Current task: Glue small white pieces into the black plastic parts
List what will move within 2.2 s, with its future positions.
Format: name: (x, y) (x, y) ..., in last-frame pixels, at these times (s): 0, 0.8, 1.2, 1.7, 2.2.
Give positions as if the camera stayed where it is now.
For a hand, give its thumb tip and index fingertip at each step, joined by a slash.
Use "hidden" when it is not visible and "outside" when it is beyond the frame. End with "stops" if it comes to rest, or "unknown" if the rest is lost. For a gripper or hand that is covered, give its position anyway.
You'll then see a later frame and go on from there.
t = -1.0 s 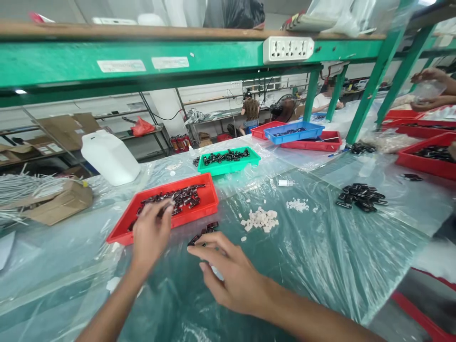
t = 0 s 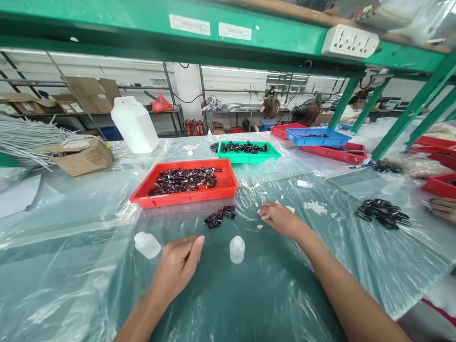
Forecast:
translucent glue squeeze bottle: (237, 250) (237, 250) (233, 245) (226, 253) (223, 251)
black plastic part: hidden (212, 223) (194, 229) (188, 261) (191, 265)
left hand: (201, 239)/(194, 266) (220, 232)/(219, 222) (198, 234)/(204, 229) (191, 261)/(196, 248) (190, 268)/(197, 260)
right hand: (259, 221)/(260, 216) (252, 227)/(251, 220) (233, 258)/(226, 242) (224, 263)/(216, 244) (228, 256)/(213, 237)

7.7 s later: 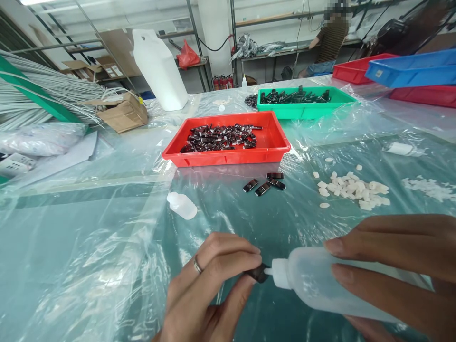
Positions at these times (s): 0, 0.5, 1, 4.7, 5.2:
black plastic part: (257, 273) (251, 271) (247, 253) (252, 271) (239, 255)
left hand: (243, 271)/(263, 267) (244, 272)/(258, 265) (241, 257)/(260, 241) (248, 269)/(258, 269) (240, 256)/(240, 255)

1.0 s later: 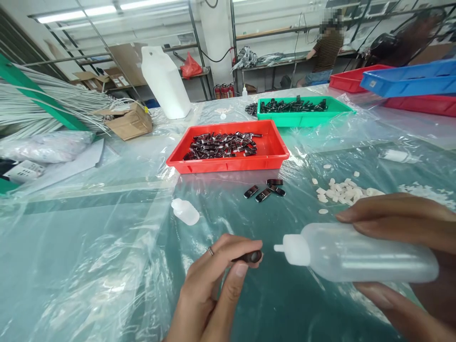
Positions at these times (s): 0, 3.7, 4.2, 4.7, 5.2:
translucent glue squeeze bottle: hidden hidden (310, 215) (273, 251) (273, 251)
black plastic part: (249, 256) (253, 274) (242, 259) (223, 233) (251, 277)
left hand: (243, 260)/(261, 245) (250, 272)/(259, 272) (242, 260)/(242, 259) (233, 242)/(221, 229) (253, 278)/(257, 277)

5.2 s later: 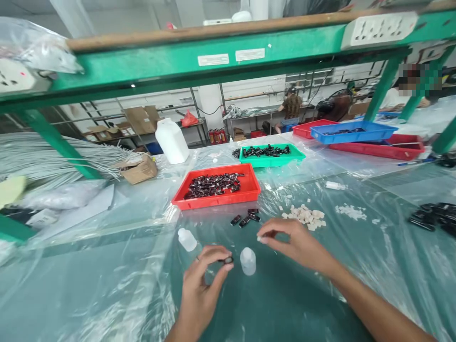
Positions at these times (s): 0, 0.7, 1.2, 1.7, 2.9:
black plastic part: (226, 260) (232, 274) (227, 266) (223, 259) (224, 264)
small white oval piece: (259, 237) (237, 266) (233, 259) (230, 254) (233, 259)
left hand: (228, 262)/(228, 259) (235, 275)/(238, 271) unknown
right hand: (261, 240)/(260, 239) (245, 276)/(239, 279) (320, 202)/(321, 200) (334, 213)/(338, 208) (338, 208)/(342, 205)

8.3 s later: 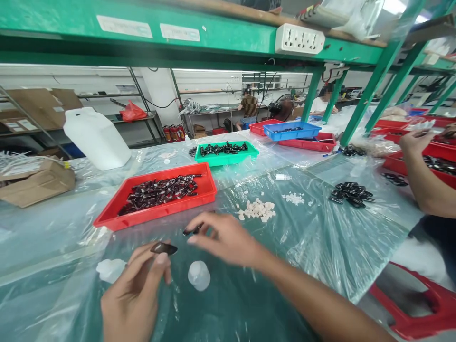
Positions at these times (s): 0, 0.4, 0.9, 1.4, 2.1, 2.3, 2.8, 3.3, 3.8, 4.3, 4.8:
translucent glue squeeze bottle: (199, 276) (199, 276) (200, 260) (207, 249) (213, 244) (215, 250) (217, 251) (217, 253) (218, 254) (220, 254) (225, 259)
black plastic part: (165, 249) (162, 246) (167, 255) (171, 260) (174, 259) (174, 259) (177, 260) (181, 262) stops
left hand: (165, 253)/(164, 263) (163, 247)/(164, 244) (167, 258)/(172, 253) (168, 267)/(173, 255) (174, 265)/(178, 252) (173, 265)/(178, 253) (174, 267)/(179, 254) (173, 267)/(180, 257) stops
right hand: (192, 239)/(193, 229) (234, 221)/(235, 217) (196, 274)/(190, 257) (212, 257)/(196, 243) (219, 251)/(203, 236) (219, 257)/(205, 246) (221, 261)/(206, 249) (222, 258)/(205, 248) (223, 261)/(205, 248) (218, 275)/(202, 260) (235, 271)/(210, 255)

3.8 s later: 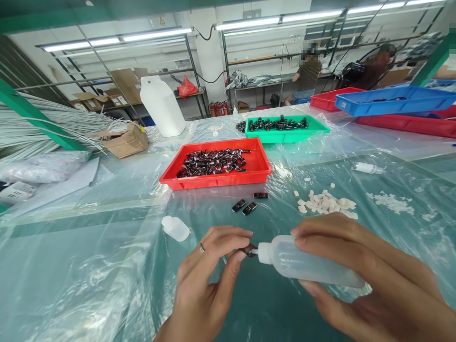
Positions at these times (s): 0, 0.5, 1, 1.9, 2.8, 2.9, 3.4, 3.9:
translucent glue squeeze bottle: (308, 260) (309, 262) (312, 268) (315, 268) (292, 237) (290, 241) (294, 244) (303, 259)
black plastic part: (248, 250) (249, 250) (251, 251) (251, 250) (238, 243) (238, 243) (240, 245) (245, 245)
left hand: (236, 252)/(251, 246) (236, 252)/(252, 247) (238, 252)/(252, 248) (239, 255)/(253, 248) (238, 246)/(245, 237) (238, 246)/(245, 237) (236, 248)/(248, 242) (239, 250)/(249, 243)
right hand: (313, 273)/(295, 249) (303, 290)/(291, 266) (326, 291)/(300, 261) (328, 300)/(296, 269) (294, 248)/(287, 224) (291, 250)/(283, 228) (296, 253)/(287, 230) (307, 263)/(290, 243)

